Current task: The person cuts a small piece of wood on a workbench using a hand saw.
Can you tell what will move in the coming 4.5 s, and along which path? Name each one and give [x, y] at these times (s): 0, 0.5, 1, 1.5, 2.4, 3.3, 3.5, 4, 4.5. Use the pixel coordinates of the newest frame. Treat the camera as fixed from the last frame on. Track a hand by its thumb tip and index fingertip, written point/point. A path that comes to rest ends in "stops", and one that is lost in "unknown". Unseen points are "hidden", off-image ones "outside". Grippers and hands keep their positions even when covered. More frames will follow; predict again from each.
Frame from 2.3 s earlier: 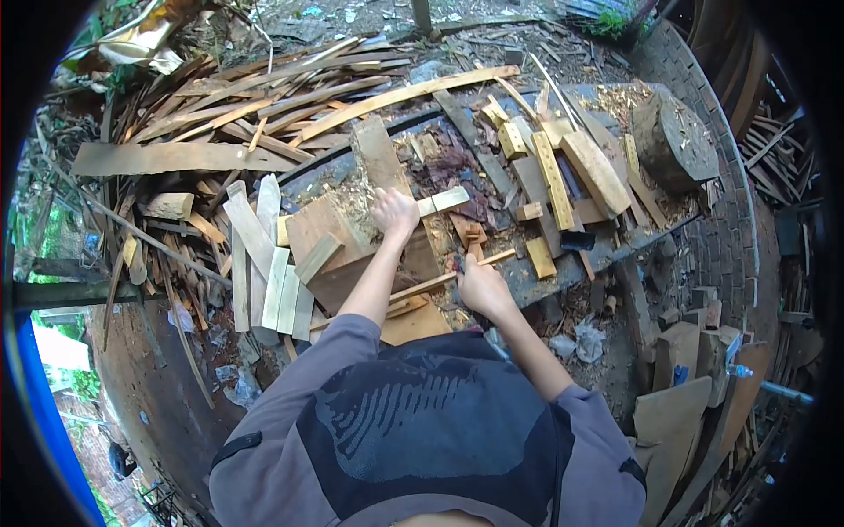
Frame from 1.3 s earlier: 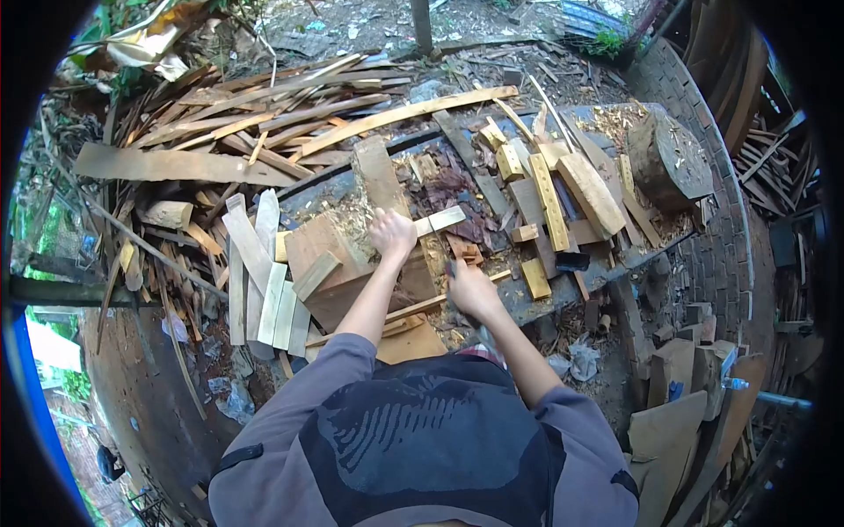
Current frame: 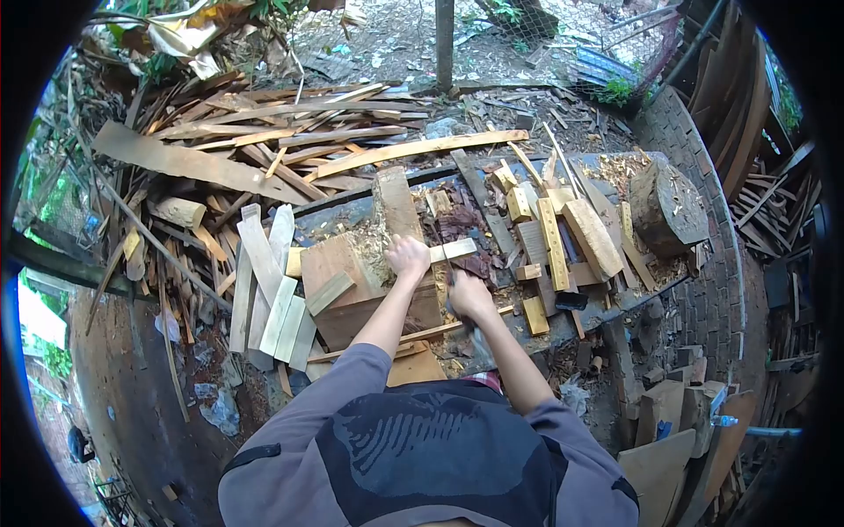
small pale wood block: [438, 253] [438, 255] [438, 255] [441, 274] [444, 273] [445, 268] [446, 272] [442, 262] [445, 262]
hand saw: [448, 267] [453, 280] [455, 275] [455, 307] [455, 302] [458, 302] [461, 309] [455, 284] [463, 300]
left hand: [415, 244]/[408, 246] [413, 246]/[408, 247] [415, 248]/[409, 248] [429, 277]/[420, 273] [419, 251]/[392, 239] [424, 256]/[398, 240] [426, 257]/[402, 240] [422, 251]/[399, 225] [422, 250]/[397, 227]
right hand: [457, 289]/[461, 280] [461, 300]/[468, 294] [461, 292]/[467, 283] [454, 325]/[466, 322] [449, 321]/[464, 316] [458, 326]/[472, 322] [463, 333]/[474, 329] [458, 298]/[467, 294] [466, 320]/[476, 315]

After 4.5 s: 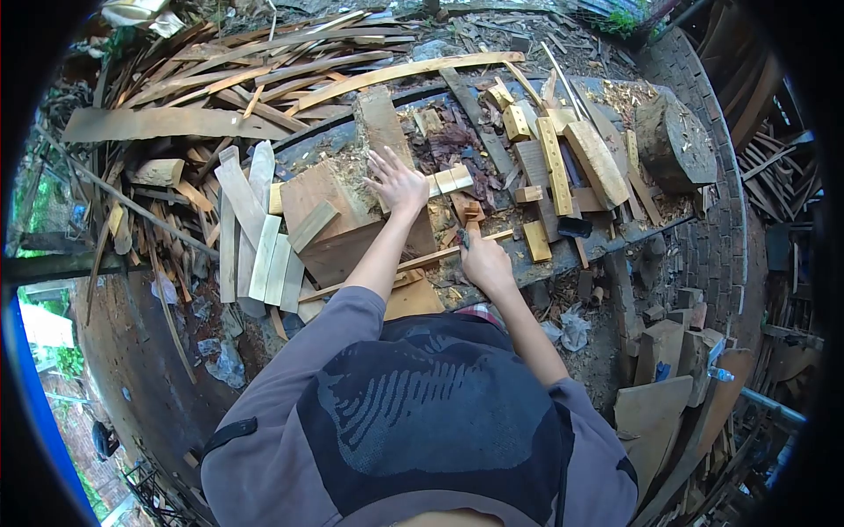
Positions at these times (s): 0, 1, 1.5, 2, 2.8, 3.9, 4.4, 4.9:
small pale wood block: [437, 183] [430, 173] [432, 177] [431, 175] [429, 179] [427, 196] [417, 176] [411, 183]
hand saw: [458, 224] [448, 197] [448, 202] [451, 213] [453, 216] [466, 193] [462, 191] [472, 209]
left hand: [410, 171]/[381, 148] [406, 165]/[377, 146] [408, 164]/[381, 144] [405, 166]/[375, 147] [406, 171]/[376, 153] [407, 208]/[414, 194] [392, 205]/[404, 202] [372, 210]/[403, 210]
right hand: [462, 246]/[473, 241] [459, 218]/[462, 215] [461, 220]/[462, 220] [457, 236]/[468, 230] [455, 236]/[466, 234] [469, 218]/[477, 216] [479, 238]/[487, 224] [478, 255]/[486, 235]

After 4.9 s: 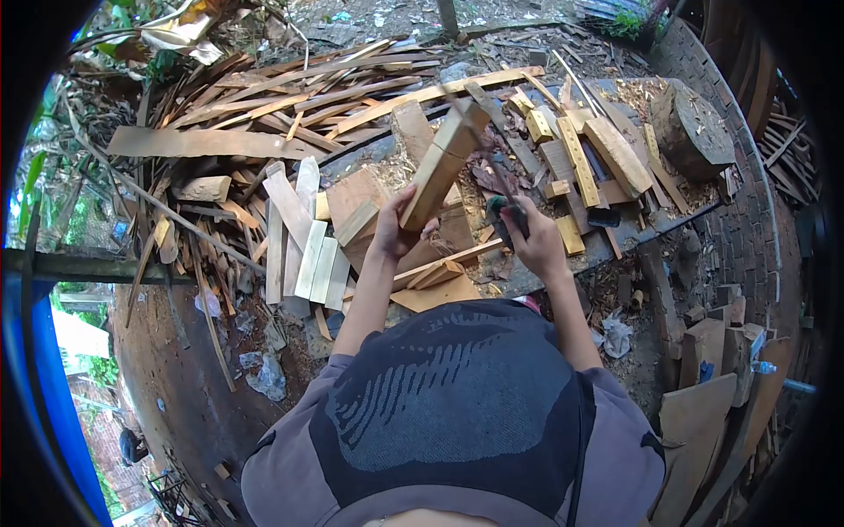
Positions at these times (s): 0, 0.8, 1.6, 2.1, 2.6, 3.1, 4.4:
small pale wood block: [442, 161] [447, 185] [455, 170] [455, 168] [451, 166] [449, 168] [458, 174]
hand saw: [496, 178] [494, 200] [481, 210] [471, 199] [472, 196] [476, 206] [465, 194]
left hand: [410, 184]/[437, 186] [420, 184]/[430, 189] [442, 169]/[430, 171] [455, 178]/[439, 170] [448, 182]/[436, 163] [446, 182]/[435, 163] [427, 159]/[415, 155]
right hand: [505, 217]/[510, 200] [505, 230]/[514, 221] [485, 231]/[497, 230] [481, 219]/[488, 217] [481, 214]/[487, 210] [483, 227]/[494, 224] [470, 212]/[480, 207]

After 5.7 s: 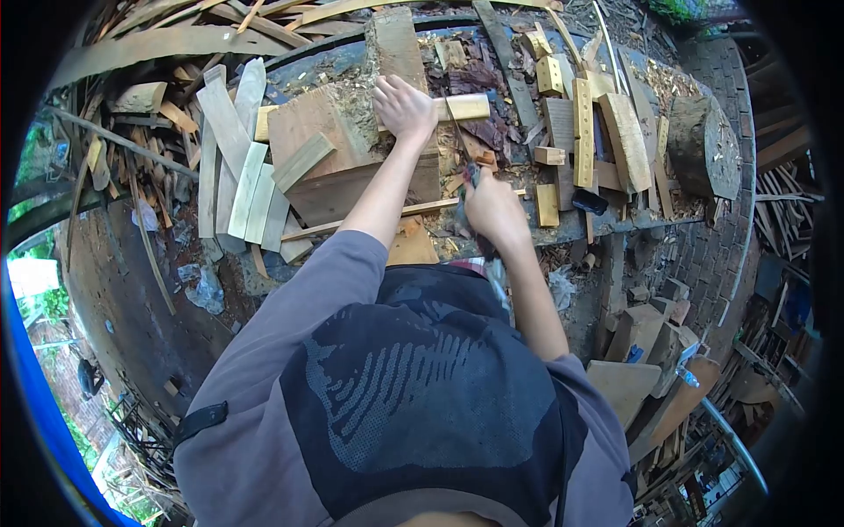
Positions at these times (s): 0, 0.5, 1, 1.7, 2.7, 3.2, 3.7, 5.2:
small pale wood block: [446, 109] [446, 111] [445, 110] [452, 115] [439, 113] [449, 129] [442, 119] [444, 121]
hand saw: [464, 152] [456, 132] [448, 115] [454, 123] [446, 137] [454, 143] [449, 133] [448, 126]
right hand: [472, 178]/[485, 175] [458, 151]/[467, 148] [444, 131]/[453, 137] [455, 142]/[459, 147] [454, 163]/[461, 159] [454, 161]/[465, 159] [450, 157]/[461, 155] [447, 146]/[459, 147]

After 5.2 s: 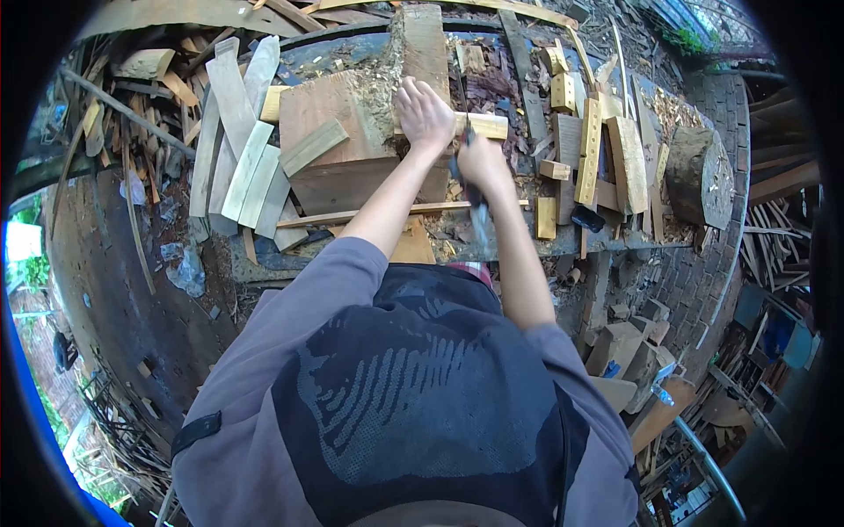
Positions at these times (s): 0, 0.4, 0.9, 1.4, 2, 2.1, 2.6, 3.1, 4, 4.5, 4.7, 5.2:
hand saw: [468, 129] [467, 132] [474, 152] [467, 133] [473, 159] [468, 136] [464, 141] [467, 140] [468, 154] [470, 165] [482, 192] [487, 168]
left hand: [432, 97]/[420, 85] [428, 92]/[415, 85] [428, 93]/[415, 85] [428, 97]/[415, 87] [425, 92]/[412, 83] [427, 96]/[413, 87] [426, 94]/[412, 87] [425, 93]/[415, 85] [446, 105]/[422, 123] [433, 103]/[422, 122] [445, 110]/[432, 123] [452, 116]/[438, 126]
right hand: [465, 149]/[475, 152] [468, 151]/[478, 151] [472, 176]/[486, 179] [467, 155]/[477, 150] [471, 186]/[480, 183] [463, 150]/[475, 151] [462, 156]/[477, 156] [462, 154]/[478, 155] [461, 171]/[476, 166] [466, 191]/[483, 190] [479, 225]/[497, 223] [494, 192]/[500, 188]

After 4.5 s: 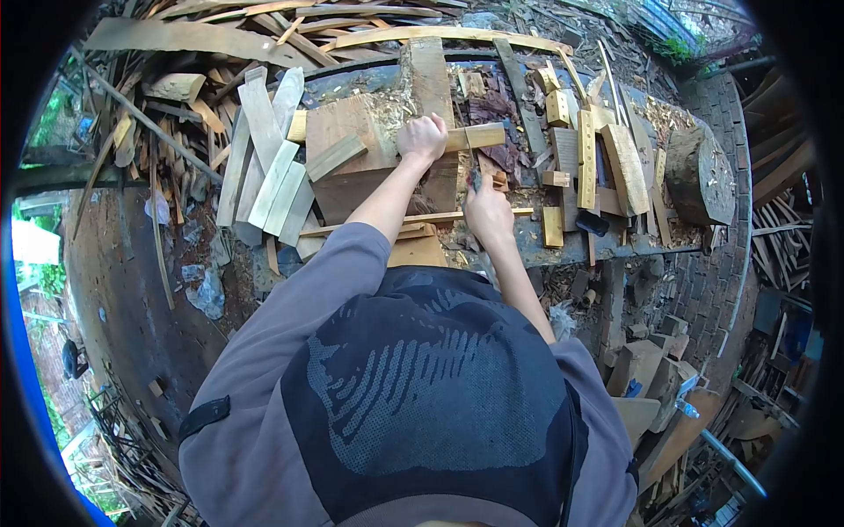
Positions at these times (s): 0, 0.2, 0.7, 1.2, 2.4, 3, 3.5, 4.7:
small pale wood block: [460, 138] [467, 146] [471, 144] [468, 139] [479, 133] stops
hand saw: [472, 165] [483, 185] [487, 166] [473, 144] [486, 165] [486, 152] stops
left hand: [438, 116]/[429, 134] [448, 121]/[439, 135] [455, 126]/[443, 137] [451, 119]/[441, 125] [466, 116]/[452, 124] stops
right hand: [470, 188]/[485, 187] [483, 213]/[499, 213] [494, 185]/[501, 185] [470, 161]/[480, 161] [485, 187]/[493, 188] [490, 169]/[493, 166] [482, 167]/[490, 168] [482, 163]/[488, 166]

